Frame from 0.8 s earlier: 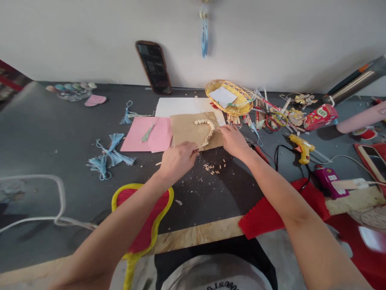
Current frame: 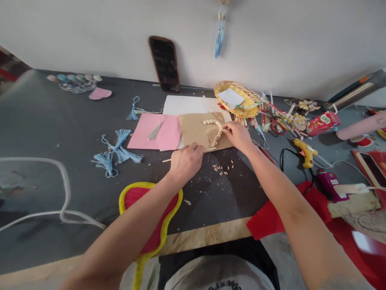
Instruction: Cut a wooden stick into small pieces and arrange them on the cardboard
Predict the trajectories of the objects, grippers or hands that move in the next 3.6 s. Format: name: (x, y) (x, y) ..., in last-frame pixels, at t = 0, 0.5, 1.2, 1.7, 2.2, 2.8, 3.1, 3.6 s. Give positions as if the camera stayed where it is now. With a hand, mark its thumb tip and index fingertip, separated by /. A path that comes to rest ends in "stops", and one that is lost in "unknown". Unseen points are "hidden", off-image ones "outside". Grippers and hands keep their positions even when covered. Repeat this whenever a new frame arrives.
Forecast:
thin wooden stick: (189, 155) (190, 155) (191, 155) (191, 155) (191, 156) (192, 154) (189, 149) (185, 173)
left hand: (200, 152)/(200, 154) (200, 154)/(200, 155) (201, 154)/(201, 156) (200, 154)/(201, 156) (201, 155)/(201, 157) (207, 152)/(205, 149) (205, 145)/(203, 138) (202, 167)/(204, 160)
right hand: (224, 130)/(223, 131) (216, 144)/(217, 136) (221, 144)/(215, 139) (224, 139)/(219, 133) (219, 141)/(216, 135) (244, 142)/(239, 134) (257, 155)/(253, 149) (242, 147)/(230, 135)

